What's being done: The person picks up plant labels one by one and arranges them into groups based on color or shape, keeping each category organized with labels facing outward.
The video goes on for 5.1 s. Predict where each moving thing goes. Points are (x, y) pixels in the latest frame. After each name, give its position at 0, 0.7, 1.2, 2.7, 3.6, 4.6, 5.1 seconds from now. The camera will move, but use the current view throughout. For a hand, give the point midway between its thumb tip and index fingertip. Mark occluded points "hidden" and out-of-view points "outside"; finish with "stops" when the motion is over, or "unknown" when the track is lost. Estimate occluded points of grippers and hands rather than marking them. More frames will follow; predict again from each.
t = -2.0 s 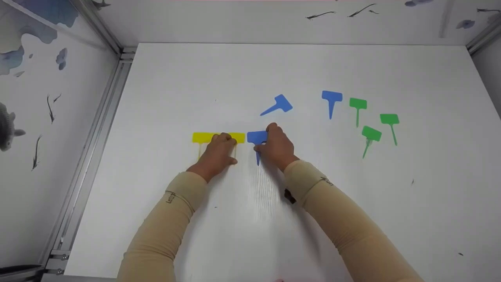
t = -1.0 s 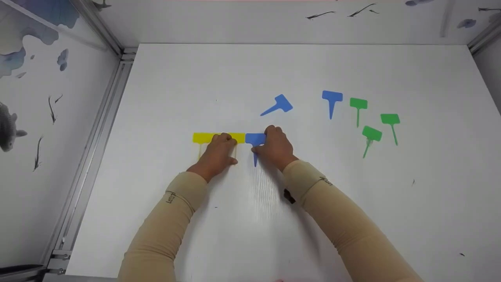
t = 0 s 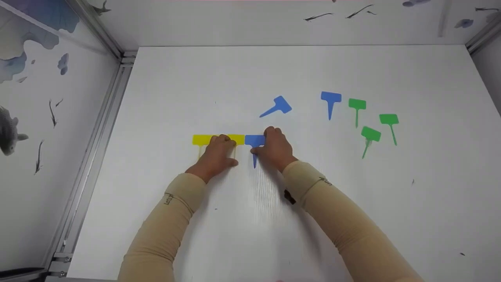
left hand: (242, 153) (248, 151) (256, 151) (261, 153) stops
right hand: (262, 144) (264, 142) (269, 139) (288, 113) (285, 107) stops

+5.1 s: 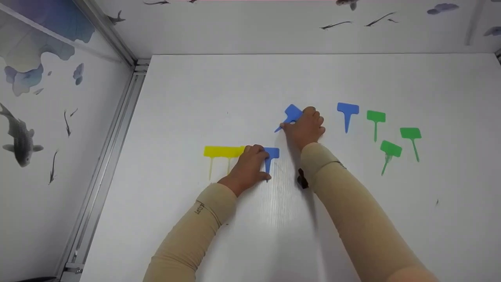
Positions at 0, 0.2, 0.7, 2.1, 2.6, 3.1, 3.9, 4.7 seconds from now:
blue T-shaped plant label: (292, 115) (292, 114) (293, 115) (308, 116) (311, 123) (310, 131) (309, 142) (303, 148)
right hand: (297, 118) (296, 118) (300, 116) (316, 116) (317, 123) (317, 132) (316, 142) (310, 149)

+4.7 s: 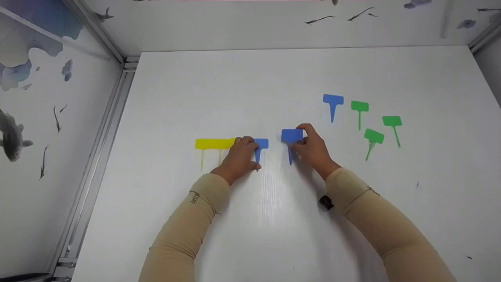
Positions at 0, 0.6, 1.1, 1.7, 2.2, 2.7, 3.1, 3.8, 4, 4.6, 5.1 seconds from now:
blue T-shaped plant label: (291, 138) (289, 141) (285, 143) (281, 145) stops
right hand: (298, 138) (296, 141) (292, 143) (288, 146) stops

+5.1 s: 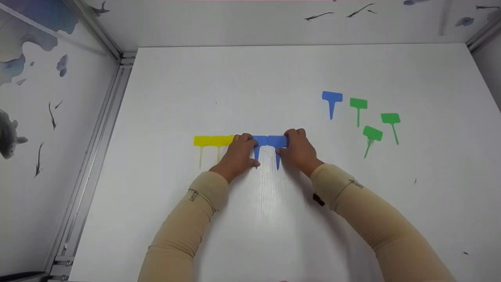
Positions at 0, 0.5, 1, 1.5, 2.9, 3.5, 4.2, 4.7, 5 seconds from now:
left hand: (263, 153) (264, 153) (263, 153) (267, 149) (283, 156) stops
right hand: (284, 144) (284, 144) (283, 143) (284, 142) (308, 137) (320, 129) (339, 112) (341, 105) (341, 103)

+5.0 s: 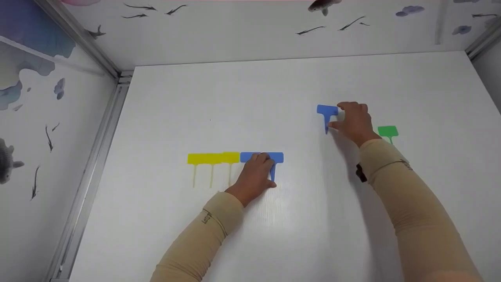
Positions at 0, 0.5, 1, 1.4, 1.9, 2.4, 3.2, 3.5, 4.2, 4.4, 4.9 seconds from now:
blue T-shaped plant label: (327, 113) (327, 112) (328, 112) (327, 112) (328, 112) (329, 112) (329, 112) (330, 113) (330, 119) (330, 121) (330, 125)

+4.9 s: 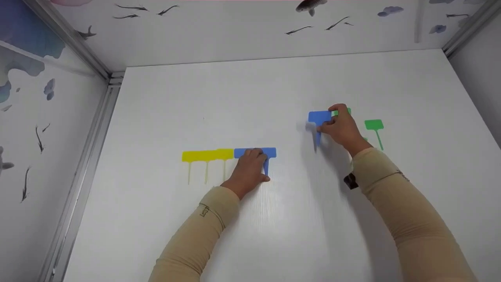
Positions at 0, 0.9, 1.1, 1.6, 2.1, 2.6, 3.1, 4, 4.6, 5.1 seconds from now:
blue T-shaped plant label: (319, 119) (315, 137) (313, 140) (305, 147) (298, 150) (296, 150) (292, 151) stops
right hand: (326, 120) (323, 137) (321, 141) (314, 148) (306, 151) (303, 151) (299, 152) stops

